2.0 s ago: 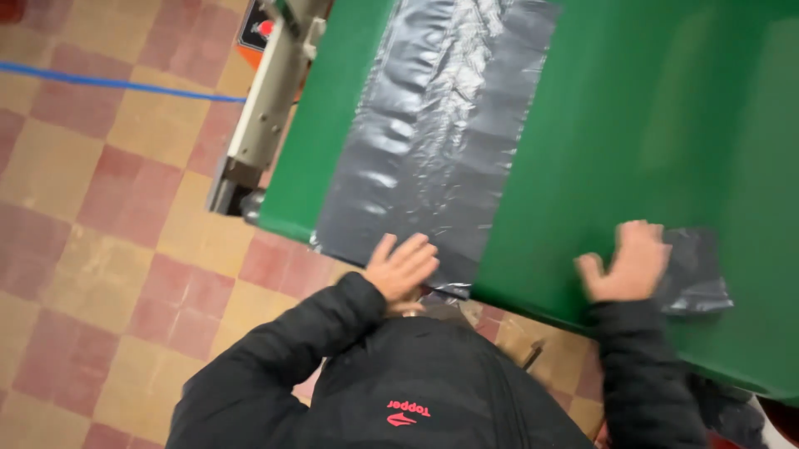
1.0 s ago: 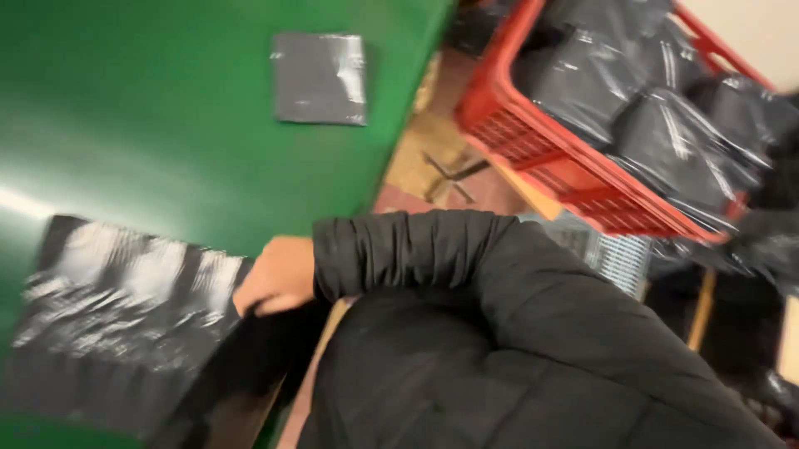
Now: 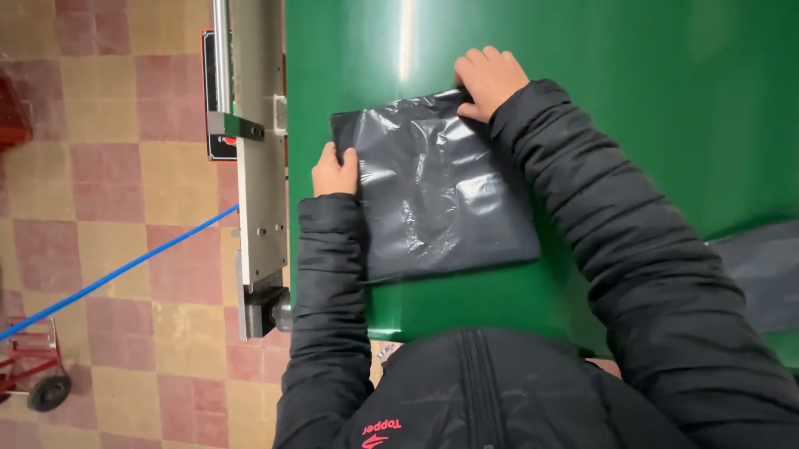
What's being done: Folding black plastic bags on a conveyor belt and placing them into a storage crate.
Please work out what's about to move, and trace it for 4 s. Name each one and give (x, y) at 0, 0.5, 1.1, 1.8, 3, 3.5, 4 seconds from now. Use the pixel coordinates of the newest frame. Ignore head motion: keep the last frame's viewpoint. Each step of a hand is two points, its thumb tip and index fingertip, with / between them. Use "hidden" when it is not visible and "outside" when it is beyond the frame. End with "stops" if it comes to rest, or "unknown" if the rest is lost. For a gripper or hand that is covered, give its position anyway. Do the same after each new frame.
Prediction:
black plastic bag: (758, 274) (758, 274) (758, 274) (758, 274) outside outside outside
black plastic bag: (433, 187) (426, 176) (439, 215) (502, 190) outside outside outside
left hand: (350, 147)/(336, 141) (452, 193)/(446, 161) (380, 248)/(348, 210) (459, 172)/(451, 172) outside outside outside
right hand: (460, 104)/(463, 83) (462, 110)/(462, 93) (493, 241)/(486, 237) (527, 207)/(517, 194) outside outside outside

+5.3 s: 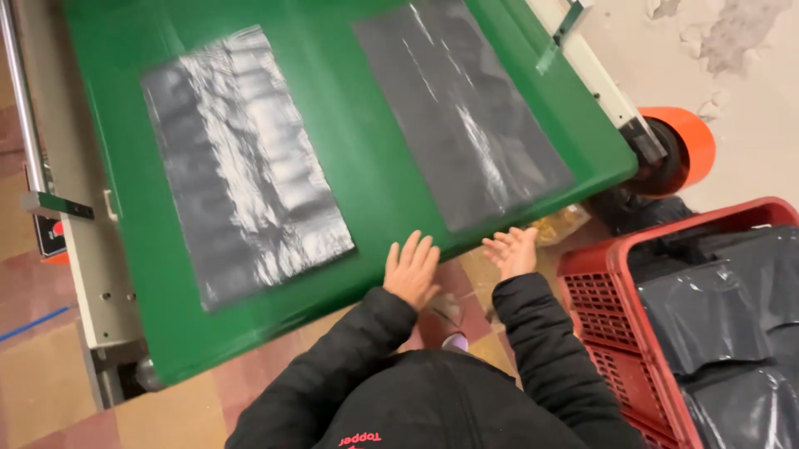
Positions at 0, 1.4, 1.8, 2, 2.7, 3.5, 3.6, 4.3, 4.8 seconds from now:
black plastic bag: (459, 112) (485, 124) (473, 120) (474, 123) (502, 153) (511, 171) (516, 169) (481, 191) (481, 191)
black plastic bag: (245, 168) (245, 168) (245, 168) (245, 168) (245, 168) (245, 168) (245, 168) (292, 192) (300, 238)
left hand: (438, 285)/(436, 248) (426, 102)/(414, 103) (494, 143)/(487, 119) (448, 121)/(460, 122) (454, 206)/(452, 189) (488, 155)/(471, 159) (490, 151)/(474, 158) (350, 321)/(336, 288) (298, 333)/(296, 320)
right hand: (534, 230)/(512, 229) (510, 92)/(516, 65) (497, 90)/(499, 76) (511, 87)/(512, 79) (548, 179)/(542, 165) (526, 188)/(517, 183) (529, 188)/(523, 185) (400, 299)/(373, 278) (398, 267)/(390, 259)

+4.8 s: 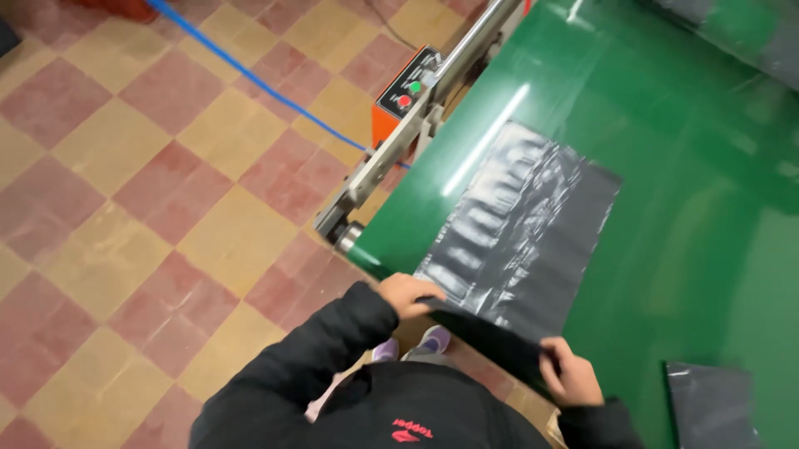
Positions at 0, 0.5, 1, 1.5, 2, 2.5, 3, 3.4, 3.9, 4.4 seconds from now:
black plastic bag: (712, 407) (712, 407) (712, 407) (712, 407) (712, 407) (712, 407) (712, 407) outside (711, 446) outside
black plastic bag: (518, 249) (477, 212) (485, 204) (485, 205) (500, 223) (517, 262) (563, 318) (701, 434) (662, 407) outside
left hand: (431, 302)/(440, 292) (443, 131)/(441, 136) (473, 153)/(471, 136) (435, 135)/(451, 154) (445, 231)/(449, 223) (503, 225)/(488, 230) (582, 301)/(580, 287) (716, 412)/(704, 394) (683, 406)/(682, 384) outside
right hand: (545, 348)/(546, 336) (561, 176)/(565, 173) (543, 174)/(552, 162) (536, 230)/(537, 224) (508, 263)/(513, 239) (518, 289)/(521, 276) (576, 350)/(589, 352) outside outside outside

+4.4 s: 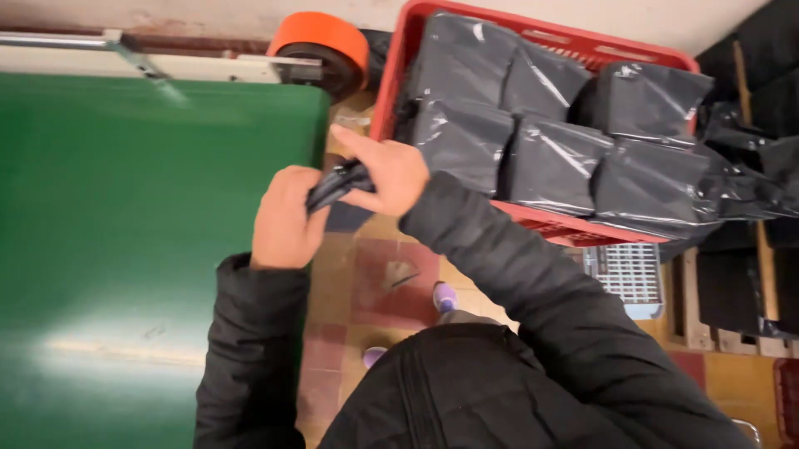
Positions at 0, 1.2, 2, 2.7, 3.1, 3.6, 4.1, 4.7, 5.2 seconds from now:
black plastic bag: hidden hidden (78, 186) (78, 186) (149, 291) (140, 341) (128, 311) (102, 315) (95, 319)
left hand: (325, 201)/(316, 178) (491, 126)/(475, 80) (482, 134)/(457, 84) (315, 293)/(310, 284) (293, 307)/(279, 292) (213, 368)/(209, 349) (67, 347)/(76, 347) (37, 352)/(13, 366) (86, 324)/(100, 301)
right hand: (342, 197)/(339, 129) (518, 127)/(526, 84) (488, 145)/(497, 98) (371, 247)/(361, 239) (349, 239)/(333, 225) (298, 204)/(286, 187) (148, 214)/(149, 205) (97, 235)/(63, 216) (73, 254)/(61, 249)

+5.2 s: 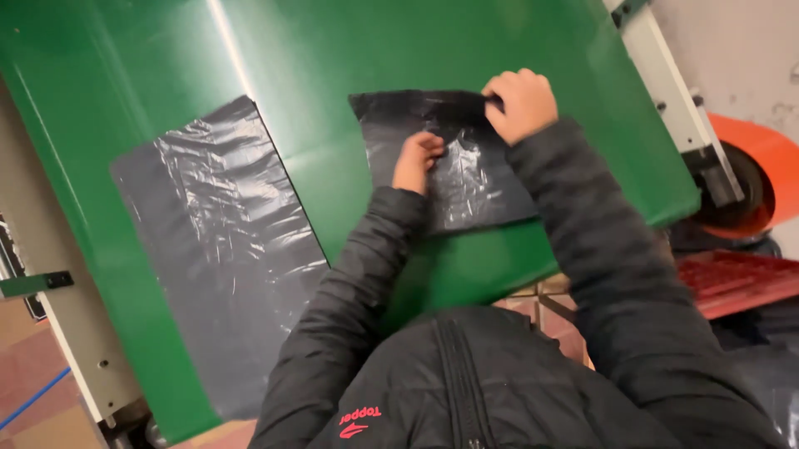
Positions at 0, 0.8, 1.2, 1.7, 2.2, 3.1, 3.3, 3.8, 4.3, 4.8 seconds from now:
black plastic bag: (447, 162) (492, 224) (495, 224) (508, 245) stops
black plastic bag: (218, 256) (218, 256) (218, 256) (218, 256) (282, 302) (301, 243) (298, 246) (285, 242) (284, 261) (327, 245)
left hand: (423, 147)/(436, 140) (445, 270)/(441, 261) (462, 209)/(446, 209) (416, 334)/(394, 306) outside/(279, 438) (198, 211)/(205, 212) (202, 216)/(196, 212) (224, 236)/(254, 219) (209, 309)/(179, 284) (265, 249)/(281, 271)
right hand: (491, 110)/(492, 99) (465, 280)/(453, 250) (513, 245)/(501, 232) (438, 327)/(434, 302) (387, 406)/(358, 404) (299, 184)/(304, 176) (298, 183)/(297, 156) (276, 200)/(275, 189) (319, 280)/(308, 279) (321, 305)/(315, 295)

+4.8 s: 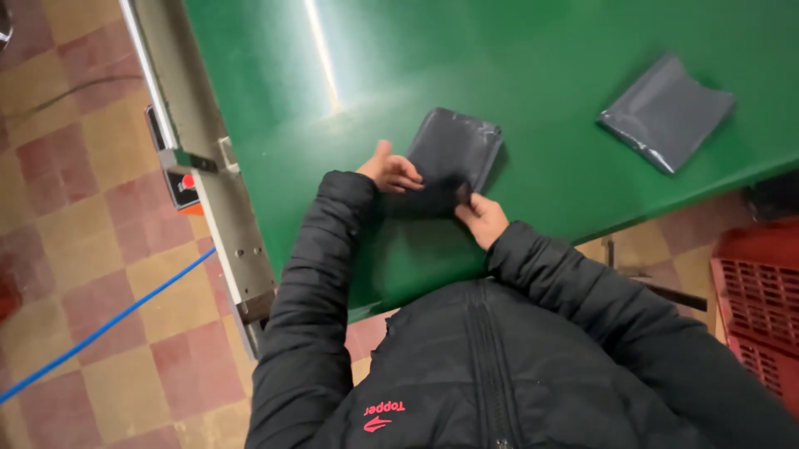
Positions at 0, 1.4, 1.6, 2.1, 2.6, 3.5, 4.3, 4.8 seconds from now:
black plastic bag: (667, 112) (691, 121) (729, 135) outside hidden hidden hidden hidden
black plastic bag: (452, 156) (679, 117) (695, 129) outside hidden hidden hidden hidden
black plastic bag: hidden hidden hidden hidden hidden outside (639, 125) (589, 122)
left hand: (402, 150)/(416, 177) (668, 102)/(656, 83) (700, 111)/(708, 88) outside (796, 256)/(778, 253) (603, 247)/(603, 213) (652, 227)/(666, 211) (531, 57)/(520, 52)
right hand: (456, 213)/(449, 203) (729, 130)/(780, 104) (751, 141)/outside outside outside (713, 198)/(701, 194) (756, 233)/(788, 202) (684, 41)/(699, 13)

